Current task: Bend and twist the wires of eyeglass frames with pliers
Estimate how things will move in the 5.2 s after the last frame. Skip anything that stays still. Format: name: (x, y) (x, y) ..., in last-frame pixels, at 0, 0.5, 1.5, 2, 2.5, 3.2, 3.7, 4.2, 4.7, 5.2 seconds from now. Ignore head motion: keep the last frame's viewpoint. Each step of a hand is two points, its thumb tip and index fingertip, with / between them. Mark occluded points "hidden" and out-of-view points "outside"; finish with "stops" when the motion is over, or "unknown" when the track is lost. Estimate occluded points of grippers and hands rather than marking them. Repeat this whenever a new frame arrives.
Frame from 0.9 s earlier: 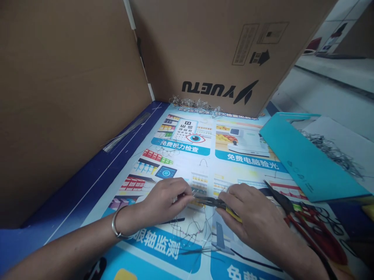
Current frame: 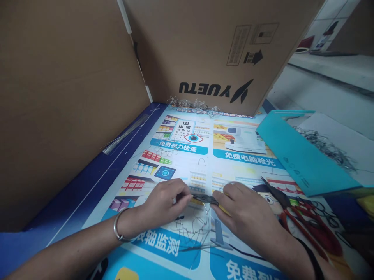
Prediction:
yellow-handled pliers: (214, 200) (215, 201) (221, 167) (223, 168) (221, 166) (218, 165) (211, 174) (212, 178) (214, 179) (216, 176)
thin wire frame: (193, 219) (196, 220) (188, 182) (189, 183) (188, 183) (191, 184) (189, 188) (188, 192) (191, 195) (193, 188)
left hand: (189, 195)/(188, 200) (190, 198)/(189, 201) (181, 171)/(181, 176) (182, 173)/(183, 178) (183, 173)/(182, 176) (184, 174)/(185, 172) (186, 174)/(185, 185) (186, 177)/(183, 187) (187, 181)/(191, 181) (185, 181)/(186, 180)
right hand: (214, 202)/(216, 199) (217, 202)/(217, 200) (222, 169)/(228, 169) (223, 170)/(228, 169) (220, 168)/(225, 168) (219, 168)/(223, 168) (210, 178)/(213, 173) (212, 183)/(211, 176) (212, 183)/(212, 177) (215, 180)/(216, 175)

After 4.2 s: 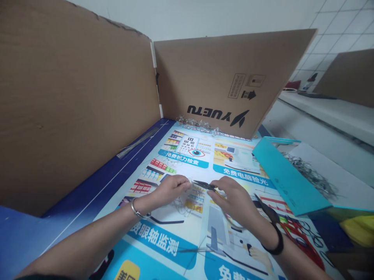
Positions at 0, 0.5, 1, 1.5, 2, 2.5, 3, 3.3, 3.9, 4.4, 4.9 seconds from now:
left hand: (190, 183)/(186, 193) (191, 187)/(194, 188) (188, 187)/(189, 187) (188, 185)/(185, 192) (193, 189)/(189, 191) unknown

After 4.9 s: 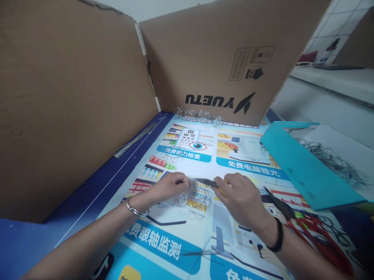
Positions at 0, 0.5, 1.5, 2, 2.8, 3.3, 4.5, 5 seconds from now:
yellow-handled pliers: (214, 184) (213, 186) (212, 189) (212, 190) (214, 187) (214, 188) (212, 193) (212, 192)
thin wire frame: (195, 199) (194, 202) (193, 205) (193, 207) (194, 205) stops
right hand: (216, 187)/(216, 182) (216, 189)/(214, 182) (217, 191)/(213, 185) (216, 192)/(213, 186) (214, 189)/(216, 186) (214, 193)/(213, 187) (213, 195)/(214, 192) (212, 194)/(213, 189)

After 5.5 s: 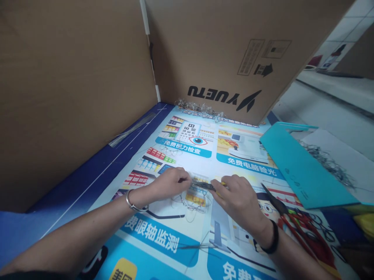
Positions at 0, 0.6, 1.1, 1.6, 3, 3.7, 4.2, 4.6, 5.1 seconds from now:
left hand: (187, 182)/(188, 189) (190, 179)/(190, 185) (191, 179)/(190, 184) (190, 180)/(190, 184) (192, 181)/(193, 186) stops

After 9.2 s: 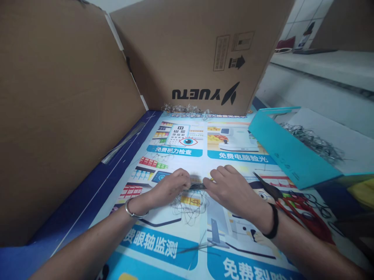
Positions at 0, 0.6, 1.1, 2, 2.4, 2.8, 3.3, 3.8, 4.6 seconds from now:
yellow-handled pliers: (205, 186) (207, 186) (206, 188) (206, 189) (206, 189) (207, 189) (207, 190) (207, 190) (219, 190)
thin wire frame: (189, 203) (189, 205) (188, 207) (188, 206) (188, 207) stops
right hand: (209, 185)/(211, 186) (211, 186)/(211, 185) (210, 187)/(210, 185) (209, 189)/(210, 188) (209, 190)/(212, 190) (208, 191)/(210, 189) (211, 190)/(211, 189) (213, 190)/(212, 190) (218, 192)/(221, 189)

